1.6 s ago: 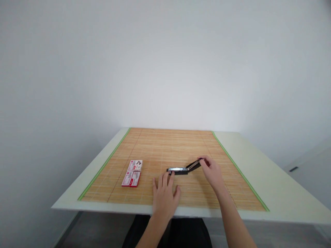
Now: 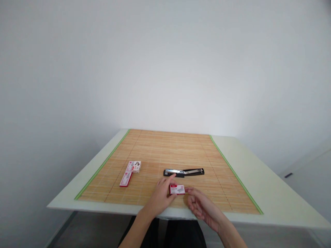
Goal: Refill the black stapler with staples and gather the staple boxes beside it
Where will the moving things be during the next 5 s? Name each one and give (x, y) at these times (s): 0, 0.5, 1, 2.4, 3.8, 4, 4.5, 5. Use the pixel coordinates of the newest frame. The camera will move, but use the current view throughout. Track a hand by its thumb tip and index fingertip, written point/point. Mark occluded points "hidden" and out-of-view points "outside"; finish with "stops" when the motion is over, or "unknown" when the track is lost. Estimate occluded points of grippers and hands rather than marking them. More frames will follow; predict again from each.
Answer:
silver strip of staples: hidden hidden (171, 189) (171, 189) hidden hidden (177, 185) (173, 178)
left hand: (175, 195)/(177, 175) (170, 196)/(171, 184) (169, 194)/(170, 186) (169, 194)/(170, 185) (174, 199)/(175, 185) (167, 187)/(168, 180) (169, 181)/(168, 174) (170, 185)/(170, 177)
right hand: (189, 189)/(184, 192) (184, 190)/(185, 179) (181, 192)/(177, 181) (184, 186)/(185, 188) (185, 195)/(181, 189) (183, 193)/(180, 182) (176, 186)/(174, 185) (175, 180)/(173, 180)

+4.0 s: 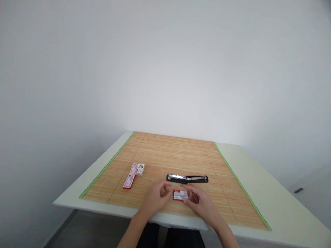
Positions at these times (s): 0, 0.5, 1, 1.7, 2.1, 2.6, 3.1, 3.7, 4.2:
black stapler: (187, 179) (187, 179) (189, 185) (189, 185) (189, 186) (182, 185) (174, 182) (192, 183) (191, 185)
red and white staple box: (180, 195) (178, 193) (178, 193) (178, 193) (178, 193) (178, 193) (178, 193) (179, 193) (171, 186)
silver strip of staples: hidden (180, 190) (176, 183) (174, 183) hidden hidden hidden hidden hidden
right hand: (186, 199)/(183, 188) (179, 191)/(177, 190) (178, 185)/(176, 186) (179, 185)/(175, 189) (210, 183)/(214, 175) (190, 177)/(190, 173) (174, 187)/(172, 179) (192, 184)/(193, 185) (194, 185)/(192, 187)

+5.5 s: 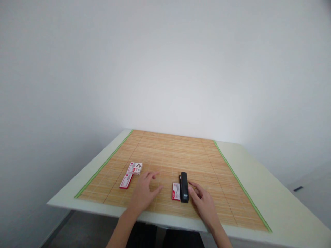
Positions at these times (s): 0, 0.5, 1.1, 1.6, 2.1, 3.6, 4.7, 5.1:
red and white staple box: (131, 168) (132, 169) (169, 184) (177, 191) (181, 199) (181, 199) (181, 199) hidden
red and white staple box: (126, 181) (126, 181) (126, 181) (126, 181) (126, 181) (178, 189) stops
small white staple box with picture: (138, 168) (138, 168) (138, 168) (138, 168) (138, 168) (138, 168) (162, 172) (177, 175)
left hand: (160, 186)/(158, 173) (137, 172)/(134, 162) (171, 191)/(171, 176) (178, 205)/(177, 186) (178, 207)/(175, 177) (179, 202)/(178, 182) (161, 169)/(160, 168) (176, 173)/(176, 173)
right hand: (191, 188)/(190, 183) (196, 186)/(190, 184) (190, 189)/(188, 187) (190, 194)/(187, 189) (191, 196)/(188, 187) (192, 198)/(188, 194) (193, 197)/(187, 184) (191, 195)/(187, 189)

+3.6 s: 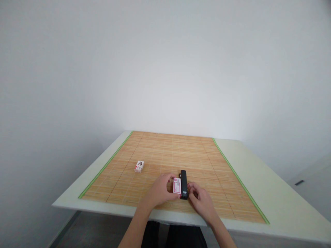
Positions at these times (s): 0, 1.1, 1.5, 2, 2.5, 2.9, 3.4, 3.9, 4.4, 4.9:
black stapler: (184, 185) (184, 185) (183, 185) (183, 184) (183, 184) (184, 184) (184, 184) (205, 183) (221, 183) (221, 183)
red and white staple box: (177, 186) (177, 186) (177, 186) (176, 186) (176, 186) (177, 186) (177, 186) (199, 186) (216, 185) (216, 186)
small white staple box with picture: (139, 166) (162, 170) (177, 173) (177, 174) (177, 174) (176, 174) (176, 173) (195, 173) (210, 174) (209, 173)
left hand: (179, 198)/(177, 180) (161, 168)/(160, 167) (175, 171)/(175, 171) (173, 173)/(174, 173) (177, 201)/(176, 176) (178, 201)/(175, 179) (178, 201)/(177, 181) (201, 196)/(197, 179) (218, 196)/(211, 176) (217, 196)/(210, 178)
right hand: (192, 194)/(188, 190) (192, 193)/(187, 181) (191, 192)/(186, 186) (188, 194)/(187, 181) (182, 200)/(184, 180) (182, 199)/(185, 180) (182, 200)/(182, 183) (204, 198)/(204, 186) (222, 198)/(220, 183) (222, 199)/(220, 184)

